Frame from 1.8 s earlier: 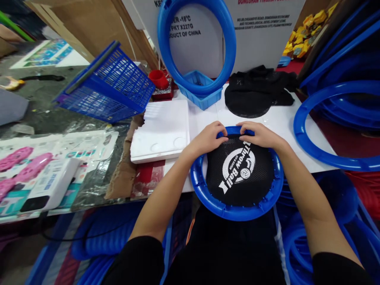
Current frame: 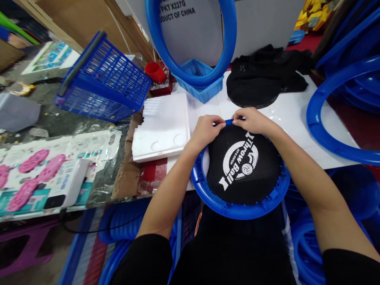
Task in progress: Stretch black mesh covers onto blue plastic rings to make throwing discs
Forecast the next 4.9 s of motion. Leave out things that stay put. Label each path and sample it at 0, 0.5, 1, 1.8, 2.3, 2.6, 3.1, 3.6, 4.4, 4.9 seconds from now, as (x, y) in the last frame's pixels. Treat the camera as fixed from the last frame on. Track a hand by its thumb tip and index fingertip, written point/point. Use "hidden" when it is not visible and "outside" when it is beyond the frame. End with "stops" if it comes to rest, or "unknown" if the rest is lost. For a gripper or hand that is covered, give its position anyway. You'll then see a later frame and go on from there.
blue ring with black Throw Ball mesh: (240, 169) (240, 168) (240, 171) (240, 170) (239, 169) (238, 170) (235, 166) (236, 166) (236, 165) (240, 160)
left hand: (224, 124)/(227, 125) (222, 131)/(221, 132) (218, 128)/(219, 130) (218, 128)/(220, 130) (221, 126)/(222, 129) (226, 131)/(230, 131) (227, 133)/(227, 133) (232, 139)/(232, 135) (232, 139)/(231, 135) (231, 141)/(231, 132)
right hand: (234, 122)/(233, 124) (234, 123)/(235, 125) (236, 124)/(237, 126) (239, 126)/(237, 126) (249, 129)/(243, 127) (250, 130)/(245, 130) (257, 127)/(253, 130) (256, 128)/(257, 130) (258, 128)/(258, 132) (263, 120)/(261, 123)

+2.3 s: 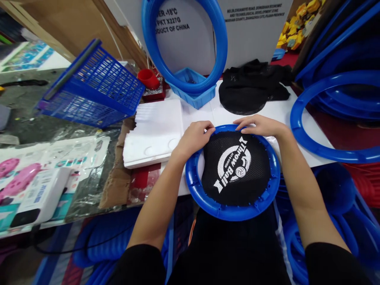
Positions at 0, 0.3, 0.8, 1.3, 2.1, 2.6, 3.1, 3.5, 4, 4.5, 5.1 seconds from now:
blue ring with black Throw Ball mesh: (233, 172) (232, 173) (229, 169) (230, 168) (230, 168) (233, 163) (233, 162) (242, 152) (237, 149) (243, 173) (242, 172)
left hand: (215, 131)/(216, 134) (220, 136)/(223, 136) (221, 138)/(220, 138) (226, 143)/(225, 139) (225, 143)/(225, 139) (224, 144)/(225, 136) (225, 146)/(225, 136) (221, 135)/(213, 137) (219, 149)/(216, 134) (225, 145)/(219, 144) (221, 143)/(218, 142)
right hand: (241, 133)/(236, 132) (242, 134)/(238, 135) (249, 131)/(244, 134) (248, 132)/(248, 135) (249, 132)/(249, 136) (253, 125)/(252, 128) (252, 131)/(251, 132) (261, 125)/(261, 127) (265, 132)/(271, 136) (242, 147)/(237, 141) (242, 144)/(243, 142)

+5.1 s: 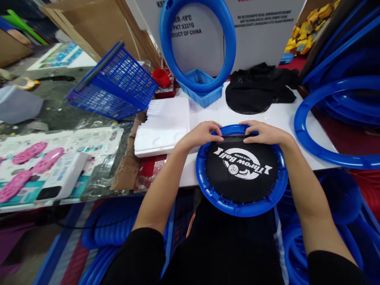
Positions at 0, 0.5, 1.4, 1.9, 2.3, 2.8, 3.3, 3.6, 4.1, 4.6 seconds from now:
left hand: (224, 140)/(221, 139) (219, 134)/(218, 136) (217, 133)/(218, 136) (217, 134)/(218, 138) (215, 134)/(216, 137) (223, 135)/(223, 135) (228, 146)/(229, 140) (224, 133)/(224, 135) (226, 135)/(225, 136) (223, 131)/(224, 134)
right hand: (243, 142)/(245, 141) (245, 131)/(247, 131) (245, 130)/(247, 131) (245, 131)/(247, 132) (245, 131)/(246, 133) (244, 129)/(242, 130) (238, 145)/(234, 138) (235, 139)/(238, 136) (236, 131)/(238, 132) (237, 129)/(237, 130)

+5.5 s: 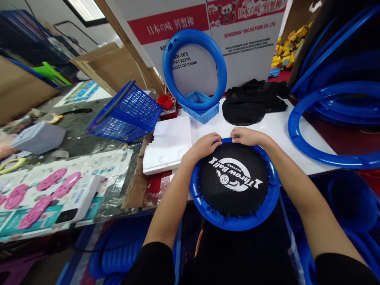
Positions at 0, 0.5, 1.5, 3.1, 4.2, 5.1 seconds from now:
blue ring with black Throw Ball mesh: (235, 184) (234, 185) (231, 185) (242, 172) (234, 188) (238, 184)
smooth blue plastic cover ring: (340, 126) (340, 126) (340, 126) (270, 160) (250, 184) (249, 170)
left hand: (221, 142)/(223, 144) (225, 142)/(225, 144) (239, 182)/(244, 156) (239, 207)/(242, 191) (240, 226)/(231, 193) (253, 227)/(236, 186)
right hand: (233, 141)/(235, 142) (227, 141)/(227, 142) (230, 139)/(230, 140) (313, 163)/(318, 147) (278, 233)/(256, 203) (299, 219)/(284, 206)

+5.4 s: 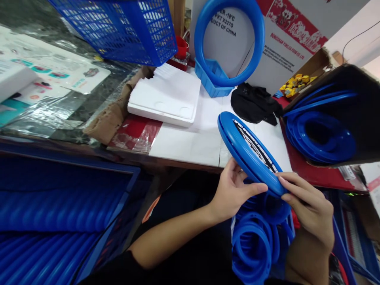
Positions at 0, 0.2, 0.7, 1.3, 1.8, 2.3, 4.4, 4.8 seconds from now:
blue ring with black Throw Ball mesh: (251, 155) (252, 155) (254, 159) (242, 157) (228, 164) (225, 163) (238, 198) (240, 200)
smooth blue plastic cover ring: (253, 152) (253, 153) (255, 156) (243, 156) (231, 163) (230, 161) (251, 187) (246, 193)
left hand: (271, 187)/(252, 158) (271, 189)/(253, 158) (271, 192)/(256, 167) (236, 172)/(223, 175) (219, 186)/(211, 178) (215, 187)/(206, 175) (195, 197)/(194, 175) (216, 202)/(224, 183)
right hand: (280, 193)/(280, 180) (280, 195)/(279, 182) (283, 199)/(281, 186) (246, 198)/(239, 186) (254, 194)/(257, 187) (255, 186)/(251, 182) unknown

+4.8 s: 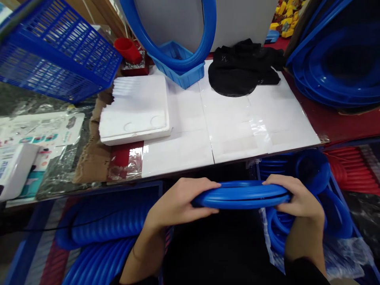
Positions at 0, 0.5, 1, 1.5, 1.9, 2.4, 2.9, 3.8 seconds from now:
blue ring with black Throw Ball mesh: (242, 197) (240, 204) (241, 205) (235, 199) (244, 198) (243, 199) (250, 201) (247, 201)
smooth blue plastic cover ring: (242, 192) (240, 199) (241, 200) (235, 195) (244, 194) (243, 196) (250, 199) (247, 198)
left hand: (212, 210)/(216, 186) (225, 217)/(220, 194) (232, 218)/(230, 195) (216, 214)/(215, 192) (238, 218)/(235, 189) (240, 211)/(238, 192) (247, 217)/(245, 198) (231, 220)/(233, 187)
right hand: (273, 201)/(264, 184) (265, 208)/(257, 194) (257, 221)/(252, 197) (264, 203)/(260, 188) (259, 203)/(257, 191) (253, 203)/(257, 198) (263, 220)/(253, 198) (266, 221)/(262, 190)

